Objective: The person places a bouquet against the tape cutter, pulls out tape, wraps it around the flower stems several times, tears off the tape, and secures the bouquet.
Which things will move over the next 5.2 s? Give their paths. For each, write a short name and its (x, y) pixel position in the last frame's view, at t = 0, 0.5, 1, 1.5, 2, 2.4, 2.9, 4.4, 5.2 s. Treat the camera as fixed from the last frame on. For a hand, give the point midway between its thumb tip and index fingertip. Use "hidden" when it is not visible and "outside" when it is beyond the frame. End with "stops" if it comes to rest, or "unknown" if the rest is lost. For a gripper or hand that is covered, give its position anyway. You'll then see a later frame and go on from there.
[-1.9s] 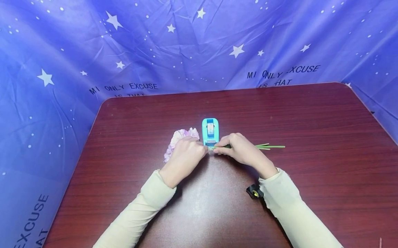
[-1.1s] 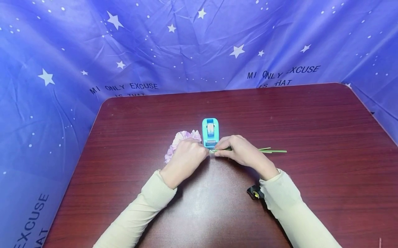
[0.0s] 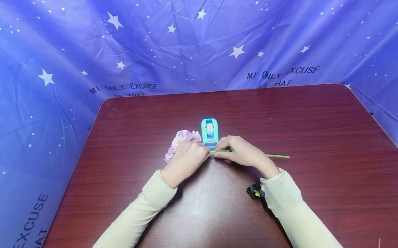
pink flower bouquet: (212, 152) (213, 153) (213, 153) (213, 153) (213, 153) (213, 152) (214, 154) (217, 147) (206, 137)
left hand: (213, 155) (210, 155) (210, 155) (210, 156) (210, 155) (210, 156) (212, 157) (218, 149) (208, 133)
right hand: (218, 155) (218, 150) (217, 150) (216, 150) (216, 149) (217, 151) (220, 152) (226, 131) (214, 154)

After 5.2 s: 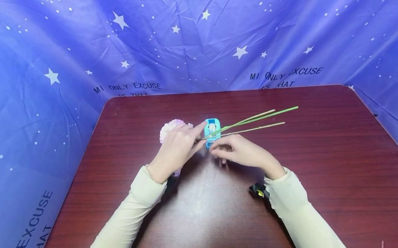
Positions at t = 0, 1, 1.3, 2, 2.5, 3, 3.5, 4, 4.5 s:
right hand: (216, 154) (216, 141) (218, 142) (215, 138) stops

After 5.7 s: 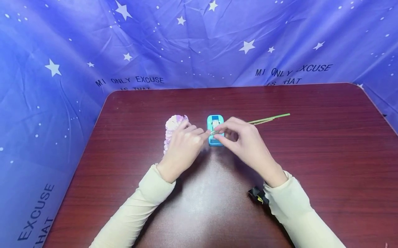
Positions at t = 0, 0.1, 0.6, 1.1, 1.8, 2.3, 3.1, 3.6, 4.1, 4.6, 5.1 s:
pink flower bouquet: (212, 133) (213, 134) (213, 137) (212, 137) (213, 138) (213, 133) (221, 122) (231, 118) (238, 116) (256, 117) (277, 117)
left hand: (210, 134) (212, 136) (215, 139) (211, 136) (207, 134) (212, 129) (228, 134) (242, 147) (246, 148) (261, 150) (281, 147)
right hand: (219, 137) (219, 136) (220, 140) (220, 138) (221, 145) (222, 140) (227, 131) (233, 129) (240, 128) (256, 131) (278, 129)

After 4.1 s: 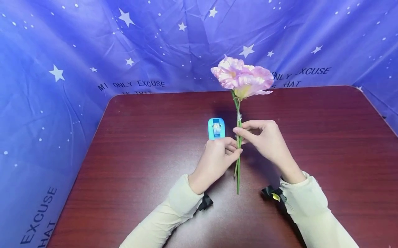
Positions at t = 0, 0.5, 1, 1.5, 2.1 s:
pink flower bouquet: (239, 118) (257, 120) (276, 119) (295, 118) (293, 123)
left hand: (247, 150) (261, 152) (282, 149) (303, 148) (308, 153)
right hand: (240, 131) (256, 133) (278, 131) (298, 131) (298, 134)

